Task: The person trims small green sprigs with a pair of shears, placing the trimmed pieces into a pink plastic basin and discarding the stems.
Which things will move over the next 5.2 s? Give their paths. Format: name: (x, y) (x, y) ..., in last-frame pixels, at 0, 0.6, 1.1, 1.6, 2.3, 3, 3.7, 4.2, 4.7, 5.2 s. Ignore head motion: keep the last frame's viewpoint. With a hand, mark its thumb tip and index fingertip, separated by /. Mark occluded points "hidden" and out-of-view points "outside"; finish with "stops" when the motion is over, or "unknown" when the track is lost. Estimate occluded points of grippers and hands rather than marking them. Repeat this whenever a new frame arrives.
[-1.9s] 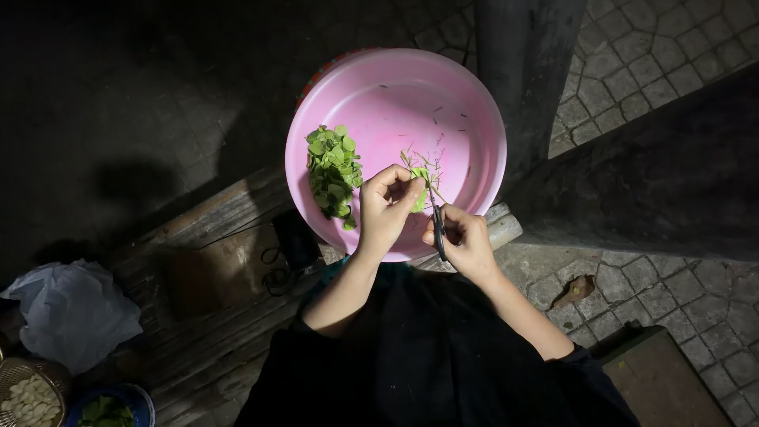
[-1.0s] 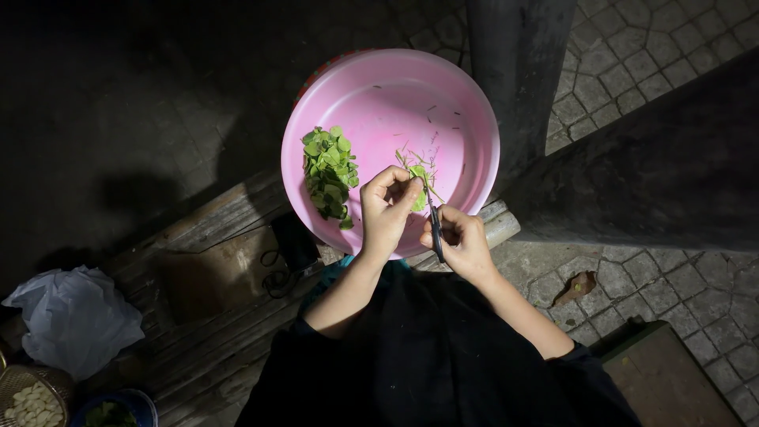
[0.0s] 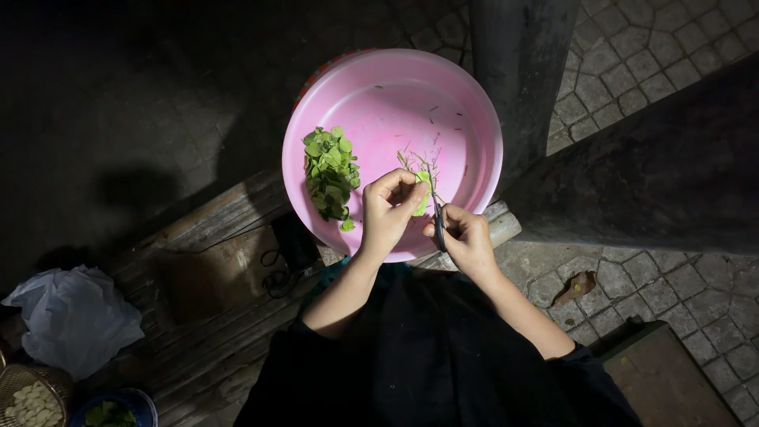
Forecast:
black-handled scissors: (438, 213) (433, 218) (432, 216) (437, 214) (427, 222) (456, 192) (470, 189) (472, 185) (464, 186) (471, 183)
small green leaf: (422, 191) (416, 191) (415, 191) (421, 194) (399, 177) (426, 197) (439, 202) (433, 199) (429, 196) (434, 193)
left hand: (425, 186)/(420, 195) (418, 182)/(413, 192) (417, 181)/(412, 192) (422, 189)/(420, 193) (396, 167)/(394, 186) (423, 190)/(425, 192) (428, 202)/(435, 194) (433, 204)/(431, 200) (430, 205)/(425, 200) (435, 202)/(432, 199)
right hand: (422, 226)/(441, 233) (419, 237)/(432, 235) (420, 232)/(439, 237) (425, 230)/(436, 232) (417, 245)/(428, 240) (429, 217)/(434, 216) (443, 210)/(447, 203) (441, 206)/(445, 206) (437, 207)/(439, 202) (442, 203)/(443, 202)

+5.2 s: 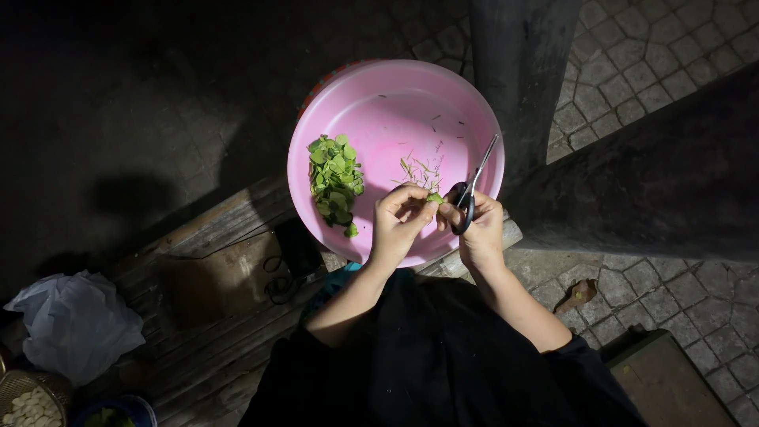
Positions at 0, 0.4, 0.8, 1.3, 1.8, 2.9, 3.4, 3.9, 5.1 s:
black-handled scissors: (470, 187) (438, 224) (436, 225) (434, 222) (435, 217) (433, 225) (438, 226) (434, 227) (433, 222)
small green leaf: (434, 198) (414, 193) (414, 193) (413, 194) (418, 197) (418, 200) (411, 195) stops
left hand: (435, 206)/(432, 204) (414, 196)/(411, 193) (414, 197)/(411, 192) (415, 197)/(412, 193) (419, 200)/(416, 199) (419, 202)/(415, 199) (412, 196)/(408, 195) (410, 198)/(404, 197) (404, 194)/(403, 193)
right hand: (441, 207)/(443, 207) (426, 246)/(435, 237) (424, 250)/(439, 240) (422, 243)/(442, 239) (424, 235)/(439, 235) (420, 245)/(437, 242) (423, 246)/(436, 240) (423, 250)/(443, 246) (424, 243)/(442, 241)

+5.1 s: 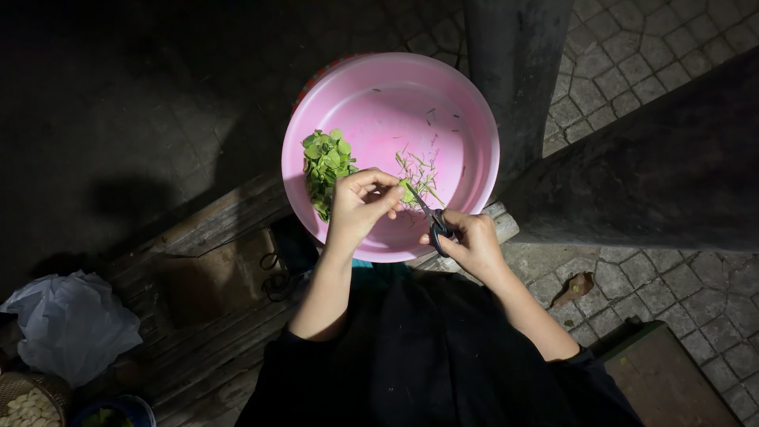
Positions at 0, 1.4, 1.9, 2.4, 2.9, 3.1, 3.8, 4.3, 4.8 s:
black-handled scissors: (432, 217) (428, 214) (436, 219) (430, 221) (429, 218) (428, 218) (429, 216) (430, 217) (450, 194)
small green leaf: (406, 191) (414, 195) (405, 189) (407, 193) (406, 193) (408, 193) (413, 197) (417, 201) (420, 202)
left hand: (402, 190)/(401, 188) (411, 191)/(410, 192) (399, 182)/(400, 183) (404, 192)/(404, 191) (404, 190)/(402, 189) (406, 192)/(404, 193) (411, 195)/(410, 192) (416, 199)/(414, 198) (414, 199)/(416, 196)
right hand: (422, 239)/(441, 237) (415, 233)/(438, 229) (421, 240)/(440, 233) (418, 245)/(443, 239) (419, 238)/(444, 235) (418, 241)/(443, 233) (417, 238)/(441, 233) (416, 238)/(439, 232) (432, 218)/(430, 213)

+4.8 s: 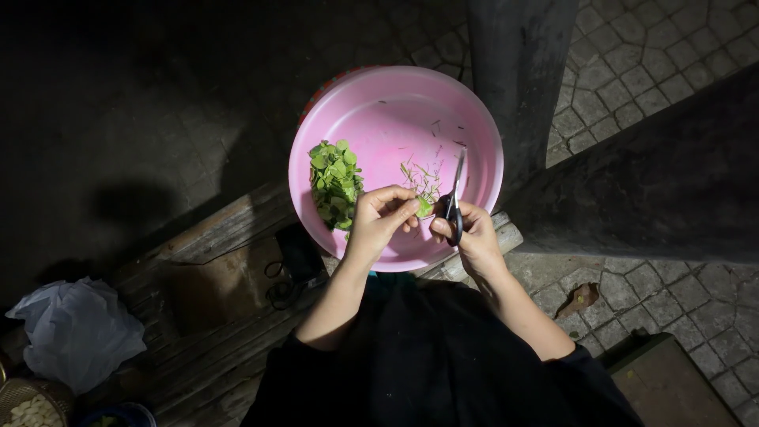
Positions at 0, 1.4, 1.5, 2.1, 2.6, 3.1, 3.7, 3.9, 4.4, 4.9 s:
black-handled scissors: (453, 199) (467, 193) (468, 193) (428, 225) stops
small green leaf: (423, 206) (426, 199) (425, 197) (398, 180) (397, 177) (401, 178) stops
left hand: (417, 203)/(419, 200) (418, 202)/(424, 211) (434, 213)/(431, 215) (405, 186)/(404, 192) (405, 186)/(405, 191) (411, 189)/(411, 193) (410, 186)/(410, 190) (414, 188)/(414, 193) (419, 194)/(417, 197) (412, 193)/(412, 196)
right hand: (435, 223)/(433, 217) (441, 214)/(443, 216) (442, 213)/(443, 216) (417, 247)/(429, 244) (422, 235)/(425, 237) (416, 242)/(434, 241) (415, 244)/(432, 239) (417, 241)/(440, 240) (420, 239)/(443, 237) (425, 242)/(427, 242)

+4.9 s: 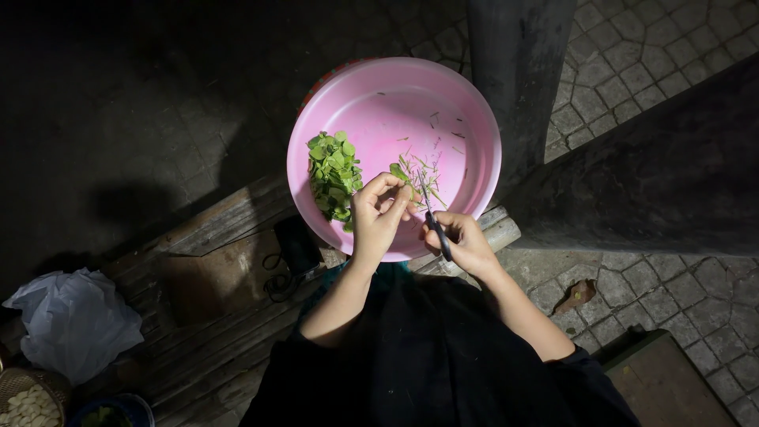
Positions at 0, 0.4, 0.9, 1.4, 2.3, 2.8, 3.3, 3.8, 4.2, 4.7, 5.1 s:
black-handled scissors: (431, 218) (429, 217) (426, 209) (475, 185) (550, 228) (512, 195) (435, 232) (435, 226) stops
small green leaf: (402, 177) (395, 176) (402, 178) (455, 191) (509, 223) (471, 204) (408, 199) (411, 191) (404, 182) (413, 185) (406, 183)
left hand: (410, 188)/(410, 191) (400, 182)/(400, 188) (396, 197)/(397, 189) (433, 197)/(435, 190) (496, 228)/(497, 214) (456, 224)/(454, 213) (401, 199)/(401, 199) (405, 189)/(404, 189) (398, 182)/(398, 182) (409, 187)/(407, 185) (402, 182)/(401, 183)
right hand: (423, 237)/(426, 237) (419, 235)/(418, 231) (423, 219)/(414, 237) (451, 201)/(453, 197) (516, 235)/(525, 224) (474, 219)/(476, 212) (420, 257)/(430, 237) (420, 246)/(434, 241) stops

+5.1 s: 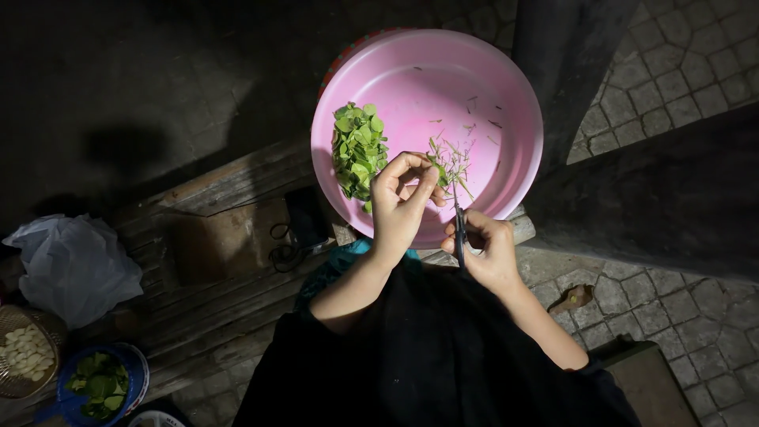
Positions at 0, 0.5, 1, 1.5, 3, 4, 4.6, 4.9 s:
left hand: (436, 171)/(434, 171) (437, 174)/(435, 173) (443, 177)/(443, 176) (441, 172)/(438, 173) (443, 173)/(442, 173) (446, 177)/(445, 179) stops

